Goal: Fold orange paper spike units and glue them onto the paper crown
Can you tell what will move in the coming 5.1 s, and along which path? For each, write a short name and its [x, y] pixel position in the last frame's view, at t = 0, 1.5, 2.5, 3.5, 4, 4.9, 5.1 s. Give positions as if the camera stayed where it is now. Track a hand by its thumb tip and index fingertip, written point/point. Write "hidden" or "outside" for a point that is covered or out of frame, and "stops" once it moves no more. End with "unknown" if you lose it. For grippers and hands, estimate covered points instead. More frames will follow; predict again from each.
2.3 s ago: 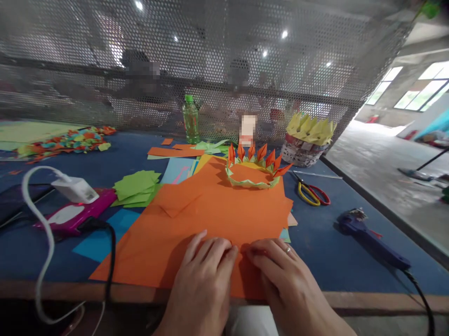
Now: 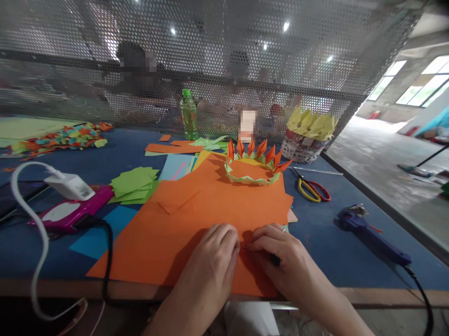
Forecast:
folded orange paper spike unit: [241, 245] [236, 239] [227, 245] [229, 252] [230, 243] [223, 227] [221, 226]
blue hot glue gun: [370, 236] [370, 236] [370, 236] [370, 236] [370, 236] [353, 225] [321, 240]
left hand: [233, 244]/[239, 256] [223, 245]/[232, 236] [206, 242]/[220, 232] [243, 252]/[239, 249] [235, 238]/[231, 248] [222, 220]/[222, 236] [222, 222]/[222, 236]
right hand: [255, 250]/[248, 258] [262, 247]/[255, 249] [251, 246]/[245, 250] [241, 270]/[246, 286] [303, 240]/[293, 237] [342, 240]/[345, 234] [302, 262]/[299, 245]

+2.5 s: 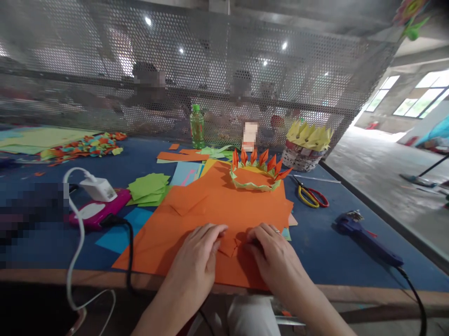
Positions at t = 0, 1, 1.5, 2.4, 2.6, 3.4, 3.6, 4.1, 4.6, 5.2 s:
folded orange paper spike unit: [234, 244] [237, 248] [237, 239] [231, 226] [229, 225] [218, 219] [219, 219] [220, 218] [218, 215] [218, 214]
blue hot glue gun: [366, 239] [366, 239] [366, 239] [347, 227] [317, 238] [261, 248] [262, 248] [260, 248] [262, 249] [263, 250]
left hand: [215, 240]/[228, 232] [250, 246]/[246, 244] [242, 234]/[239, 244] [231, 219]/[230, 234] [231, 221]/[230, 234] [220, 214]/[224, 227] [220, 214]/[225, 227] [221, 214]/[225, 228] [219, 214]/[223, 227] [217, 213]/[219, 227]
right hand: [255, 246]/[250, 248] [247, 264]/[252, 279] [302, 239]/[293, 237] [339, 241]/[342, 237] [302, 258]/[299, 245] [266, 259]/[262, 257] [266, 260]/[262, 258] [265, 260]/[262, 258] [266, 260]/[264, 261] [267, 261]/[266, 262]

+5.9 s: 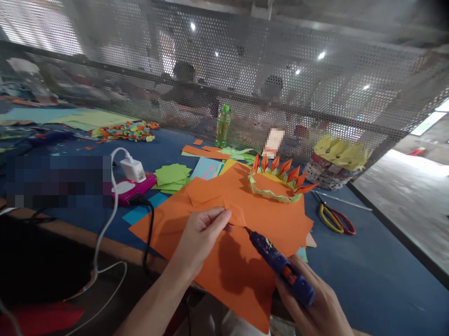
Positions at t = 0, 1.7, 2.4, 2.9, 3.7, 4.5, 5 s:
folded orange paper spike unit: [234, 215] [226, 218] [229, 218] [232, 218] [235, 182] [256, 213] [270, 233]
blue hot glue gun: [280, 265] hidden [414, 277] stops
green and orange paper crown: [276, 182] [276, 182] [276, 182] [276, 182] [277, 184] [254, 221] [257, 221]
left hand: [232, 213]/[231, 228] [225, 216]/[221, 226] unknown

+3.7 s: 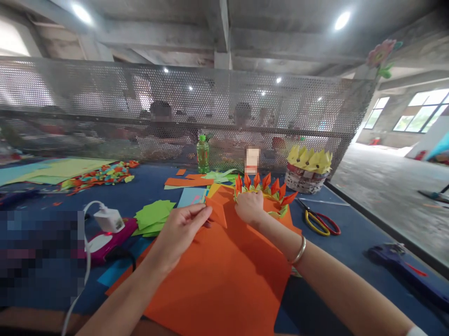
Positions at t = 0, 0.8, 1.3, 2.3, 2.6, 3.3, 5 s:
folded orange paper spike unit: [216, 212] [242, 239] [259, 256] [265, 263] [265, 266] [266, 274] [265, 277]
green and orange paper crown: [262, 200] [245, 245] [249, 243] [253, 244] stops
right hand: [236, 206]/[239, 198] [262, 291]/[257, 280] [267, 277]/[269, 285] [276, 274]/[280, 296] [275, 272]/[278, 295] [272, 274]/[274, 285] [270, 276]/[282, 287]

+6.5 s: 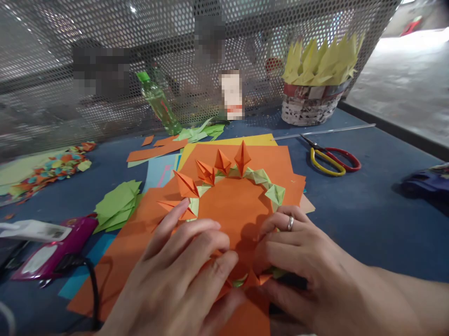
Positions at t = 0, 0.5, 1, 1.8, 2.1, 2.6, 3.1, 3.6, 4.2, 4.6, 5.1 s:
folded orange paper spike unit: [258, 279] [262, 284] [260, 279] [265, 287] [267, 288] [266, 291] [266, 291] hidden hidden hidden hidden
green and orange paper crown: [233, 222] [235, 223] [235, 223] [232, 226] [233, 225] [225, 256] [235, 216] [233, 220] [226, 158] [228, 155] [221, 159]
left hand: [235, 274]/[232, 266] [238, 278]/[231, 270] [241, 280]/[232, 271] [241, 290]/[228, 282] [240, 289]/[231, 283] unknown
right hand: [258, 278]/[265, 283] [257, 285]/[255, 276] [254, 276]/[258, 278] [252, 288]/[251, 284] [258, 280]/[263, 285] [301, 287]/[267, 231] [258, 165]/[259, 155] [247, 180]/[250, 172] [256, 159]/[259, 154] [259, 162]/[261, 157] [256, 171]/[258, 159]

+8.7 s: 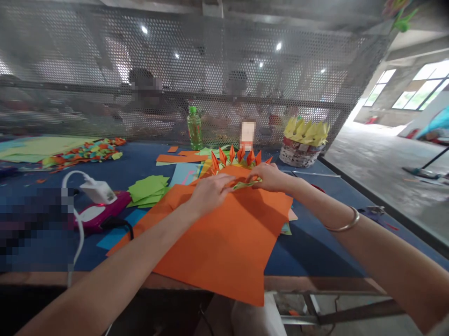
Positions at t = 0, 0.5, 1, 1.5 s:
right hand: [248, 184]/[246, 177] [241, 191]/[238, 184] [238, 191]/[236, 183] [234, 192]/[232, 185]

